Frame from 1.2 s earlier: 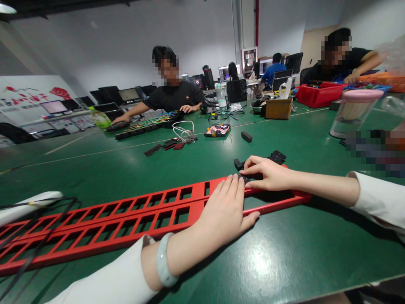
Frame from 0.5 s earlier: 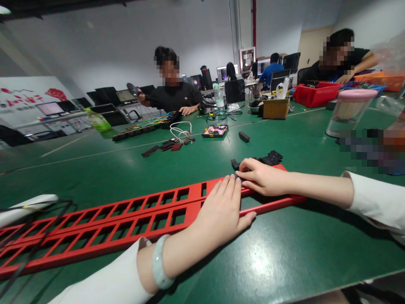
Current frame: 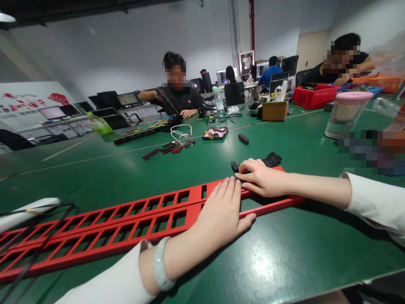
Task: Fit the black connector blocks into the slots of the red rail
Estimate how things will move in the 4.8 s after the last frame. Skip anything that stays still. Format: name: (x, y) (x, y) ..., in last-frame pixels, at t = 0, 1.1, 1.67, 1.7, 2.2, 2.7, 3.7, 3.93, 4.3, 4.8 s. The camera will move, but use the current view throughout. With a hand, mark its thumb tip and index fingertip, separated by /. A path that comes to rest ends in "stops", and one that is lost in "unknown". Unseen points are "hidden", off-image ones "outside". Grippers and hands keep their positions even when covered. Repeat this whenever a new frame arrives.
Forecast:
black connector block: hidden hidden (246, 167) (246, 170) (247, 177) stops
right hand: (244, 187)/(237, 181) (234, 175)/(227, 165) (241, 176)/(236, 161) (243, 178)/(237, 162) (249, 187)/(240, 172) (249, 188)/(239, 174) stops

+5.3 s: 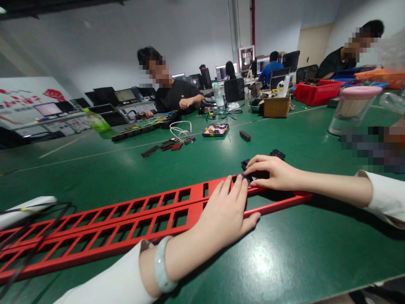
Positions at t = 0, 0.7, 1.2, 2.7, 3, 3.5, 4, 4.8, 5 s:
right hand: (254, 184)/(245, 176) (252, 187)/(245, 173) (252, 186)/(245, 172) (253, 183)/(244, 175) (253, 185)/(244, 179) (252, 184)/(242, 182) (256, 165)/(243, 158) (251, 165)/(246, 156) (255, 179)/(248, 165)

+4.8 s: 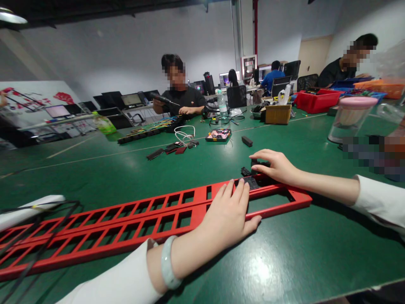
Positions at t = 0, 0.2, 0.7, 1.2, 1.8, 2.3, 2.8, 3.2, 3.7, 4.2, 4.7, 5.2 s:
black connector block: (257, 164) (257, 173) (261, 177) (259, 179) stops
right hand: (254, 169)/(249, 160) (257, 182)/(251, 169) (262, 186)/(254, 172) (261, 188)/(253, 173) (261, 187)/(254, 175) (261, 188)/(252, 175) (262, 189)/(253, 177) (262, 190)/(256, 181) (263, 172)/(258, 174) (274, 165)/(265, 161) (276, 169)/(266, 164) (274, 162)/(263, 159)

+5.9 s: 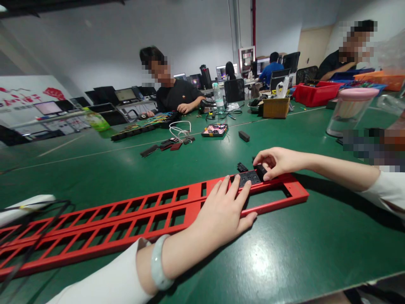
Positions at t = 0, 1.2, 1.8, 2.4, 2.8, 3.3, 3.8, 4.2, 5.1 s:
right hand: (264, 181)/(255, 169) (262, 183)/(259, 171) (262, 183)/(259, 172) (262, 185)/(259, 174) (262, 185)/(257, 174) (262, 185)/(256, 174) (261, 184)/(256, 174) (262, 184)/(258, 176) (255, 185)/(258, 177)

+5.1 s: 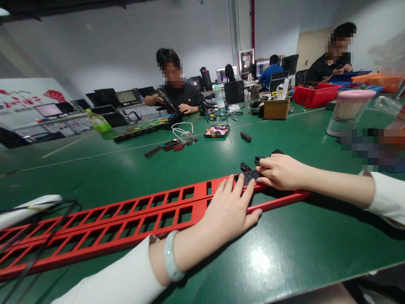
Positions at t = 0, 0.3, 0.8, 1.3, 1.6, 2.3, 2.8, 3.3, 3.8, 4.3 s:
black connector block: (245, 167) (245, 167) (245, 167) (252, 182) (252, 191) (252, 199) (250, 201) (250, 202) stops
left hand: (259, 213)/(253, 183) (260, 216)/(251, 185) (260, 219)/(252, 186) (258, 215)/(245, 185) (252, 212)/(241, 186) stops
right hand: (258, 183)/(260, 176) (248, 172)/(236, 170) (247, 171)/(235, 166) (251, 185)/(249, 174) (256, 202)/(246, 181) (257, 210)/(244, 191) (256, 211)/(242, 193) (255, 209)/(242, 194) (258, 214)/(248, 198) (260, 218)/(247, 200)

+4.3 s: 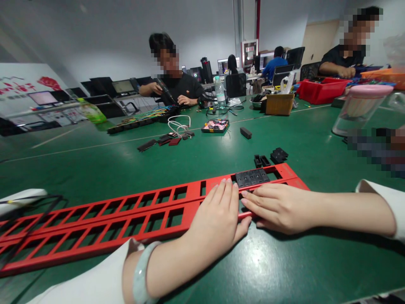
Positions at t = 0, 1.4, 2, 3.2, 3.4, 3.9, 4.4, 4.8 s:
black connector block: (277, 158) (277, 158) (276, 159) (261, 193) (259, 197) (258, 201) stops
right hand: (258, 226)/(244, 205) (268, 221)/(248, 213) (281, 161)/(271, 159) (266, 210)/(248, 184) (262, 209)/(251, 188) (261, 218)/(248, 197) (261, 213)/(253, 203) (261, 213)/(254, 203)

